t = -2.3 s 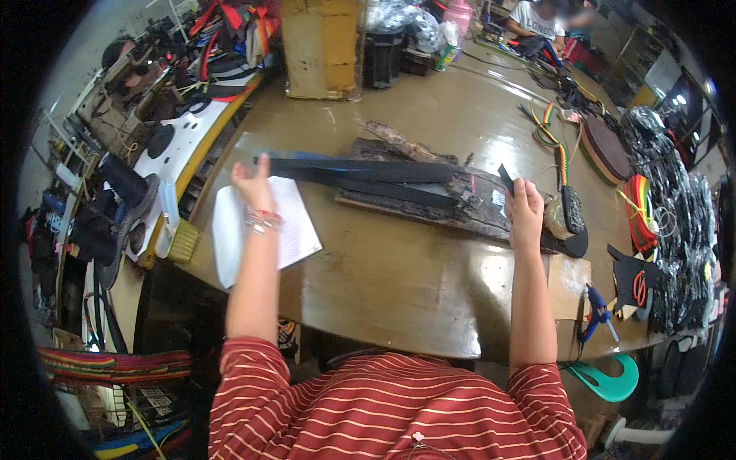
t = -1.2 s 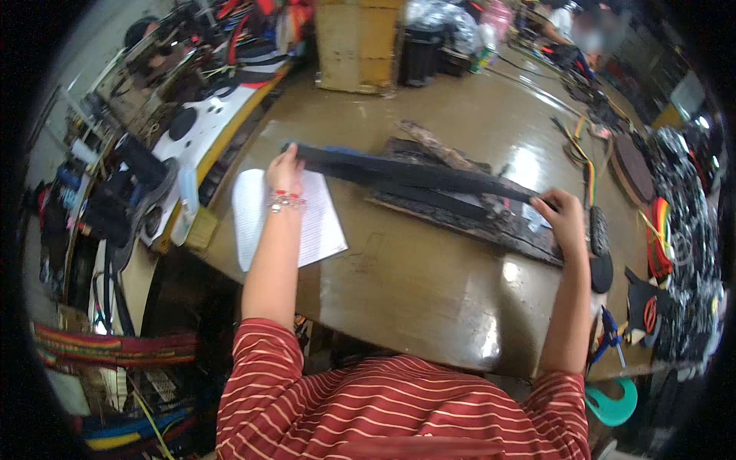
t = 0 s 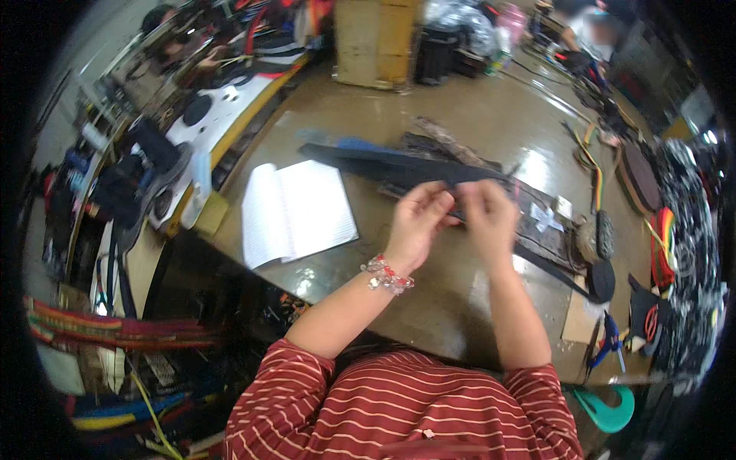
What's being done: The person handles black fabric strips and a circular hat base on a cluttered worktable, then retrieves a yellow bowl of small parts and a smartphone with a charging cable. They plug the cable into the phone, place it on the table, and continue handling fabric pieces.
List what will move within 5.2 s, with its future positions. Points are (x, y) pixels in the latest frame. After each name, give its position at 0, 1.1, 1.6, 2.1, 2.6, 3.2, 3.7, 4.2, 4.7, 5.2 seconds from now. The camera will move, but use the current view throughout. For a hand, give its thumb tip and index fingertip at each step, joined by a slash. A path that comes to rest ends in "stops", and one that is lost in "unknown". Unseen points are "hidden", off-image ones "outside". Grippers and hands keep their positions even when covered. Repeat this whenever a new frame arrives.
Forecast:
left hand: (437, 187)/(442, 188) (301, 138)/(300, 140) (489, 258)/(490, 257) (490, 278)/(489, 276) (468, 270)/(470, 266) (446, 223)/(443, 215) (385, 158)/(368, 159) (311, 135)/(308, 139) (308, 138)/(286, 141) (413, 156)/(419, 158)
right hand: (463, 187)/(464, 189) (528, 209)/(533, 217) (527, 275)/(524, 272) (520, 300)/(523, 283) (589, 356)/(597, 354) (497, 289)/(508, 257) (433, 248)/(428, 208) (542, 200)/(546, 199) (526, 207)/(530, 216) (459, 191)/(463, 191)

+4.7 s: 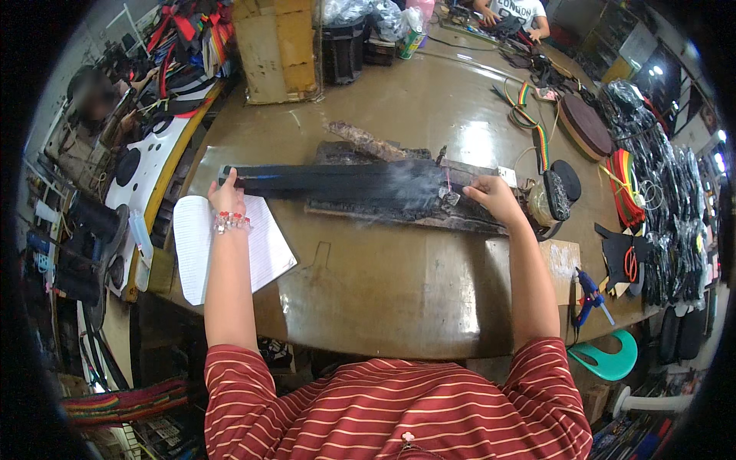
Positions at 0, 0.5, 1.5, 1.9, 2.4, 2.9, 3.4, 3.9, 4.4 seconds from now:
left hand: (234, 170)/(215, 177) (325, 170)/(334, 169) (223, 161)/(197, 169) (271, 152)/(273, 165) (233, 169)/(224, 177) (322, 175)/(304, 155) (228, 165)/(227, 170) (231, 170)/(226, 171) (451, 259)/(445, 228)
right hand: (466, 186)/(473, 194) (382, 194)/(387, 192) (492, 167)/(490, 173) (422, 206)/(430, 188) (465, 192)/(473, 196) (440, 185)/(439, 188) (475, 180)/(483, 175) (459, 187)/(467, 189) (455, 253)/(454, 253)

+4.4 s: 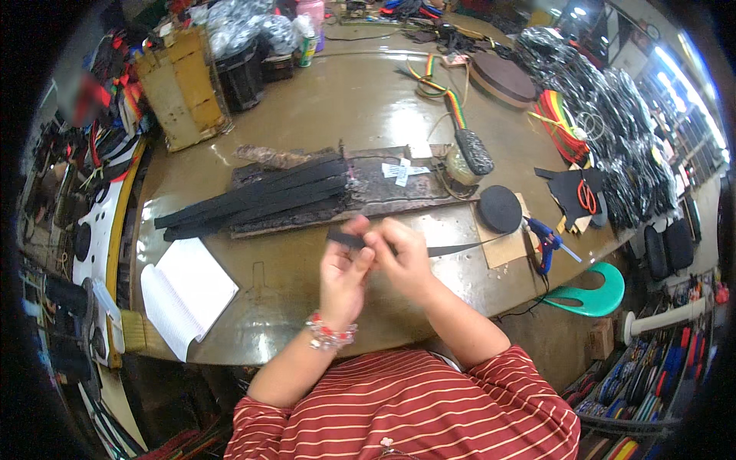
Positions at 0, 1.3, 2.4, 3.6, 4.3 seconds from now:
bundle of black fabric strips: (262, 199) (262, 199) (255, 199) (276, 163) (294, 194)
left hand: (366, 246)/(358, 217) (171, 218)/(166, 224) (182, 204)/(192, 201) (258, 36)/(259, 36) outside
right hand: (373, 239)/(374, 239) (376, 153)/(387, 152) (270, 234)/(265, 187) (296, 293)/(290, 290) (436, 228)/(415, 215)

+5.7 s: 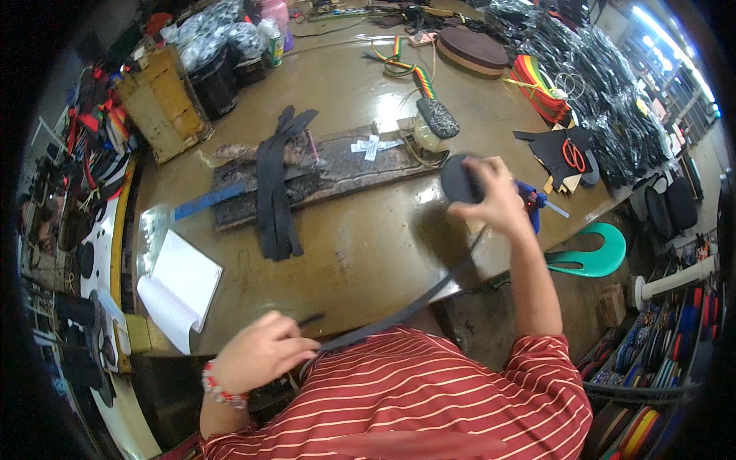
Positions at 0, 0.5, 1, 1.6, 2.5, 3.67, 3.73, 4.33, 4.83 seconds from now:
roll of black webbing: (462, 181) (423, 221) (440, 244) (418, 256) (418, 253) (428, 250) (428, 250) (434, 254) (391, 214)
left hand: (311, 363)/(313, 350) (273, 312)/(268, 310) (369, 234)/(361, 234) (386, 236)/(381, 233) (390, 243)/(382, 234) (420, 218)/(412, 214) (424, 218)/(416, 214) (432, 225)/(424, 220) (382, 222)/(381, 208)
right hand: (457, 212)/(469, 162) (417, 252)/(412, 229) (439, 279)/(422, 256) (417, 265)/(424, 232) (422, 261)/(429, 236) (397, 298)/(405, 246) (397, 297)/(405, 246) (425, 288)/(434, 254) (456, 117)/(459, 118)

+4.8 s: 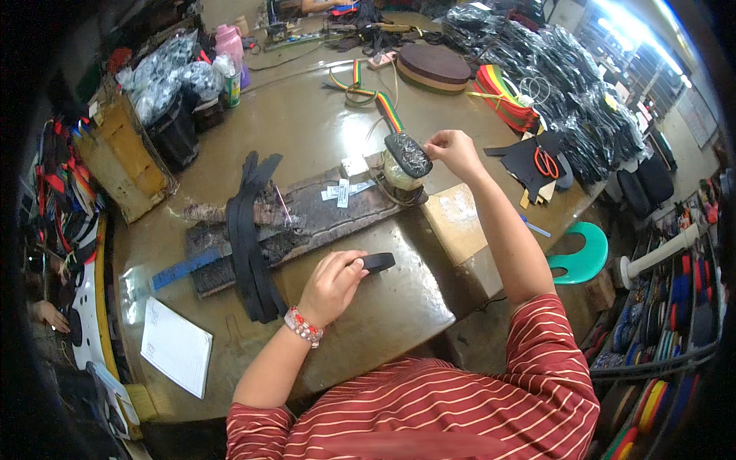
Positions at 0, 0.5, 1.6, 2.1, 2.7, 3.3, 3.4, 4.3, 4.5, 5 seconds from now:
roll of black webbing: (373, 263) (375, 260) outside hidden hidden hidden hidden hidden hidden hidden
left hand: (364, 273)/(361, 260) (364, 270)/(361, 260) (515, 376)/(542, 362) unknown
right hand: (425, 147)/(428, 147) (395, 247)/(397, 240) outside (544, 336)/(544, 331) (354, 289)/(347, 284) (340, 285)/(333, 283) (340, 284)/(334, 281) (349, 295)/(337, 284) (355, 295)/(343, 281) (428, 303)/(444, 267)

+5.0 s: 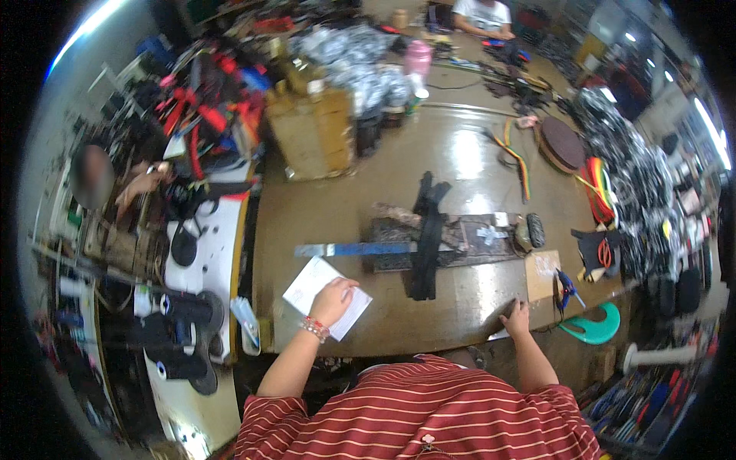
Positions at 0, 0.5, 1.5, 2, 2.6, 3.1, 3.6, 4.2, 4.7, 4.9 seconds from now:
large clear bag of labels: (392, 89) (392, 89) (392, 87) (403, 91) (360, 95) stops
green drink can: (413, 106) (413, 106) (413, 106) (413, 106) (422, 127) (407, 111) (414, 108) stops
yellow cardboard pack in plastic wrap: (313, 133) (313, 133) (313, 133) (313, 133) (313, 133) (313, 133) (313, 133) (260, 167) (250, 200) (252, 200)
left hand: (353, 291)/(356, 286) (389, 153)/(392, 144) (394, 96)/(403, 84) (385, 66)/(381, 71) (426, 125)/(433, 118) (417, 118)/(402, 106) (343, 121)/(352, 74) (233, 150)/(226, 151) (212, 196)/(205, 202) (212, 197)/(205, 201)
right hand: (499, 317)/(517, 297) (484, 324)/(513, 304) (499, 328)/(510, 317) (494, 330)/(509, 317) (492, 332)/(510, 318) (483, 344)/(512, 325) (498, 327)/(511, 317) (490, 324)/(510, 309) stops

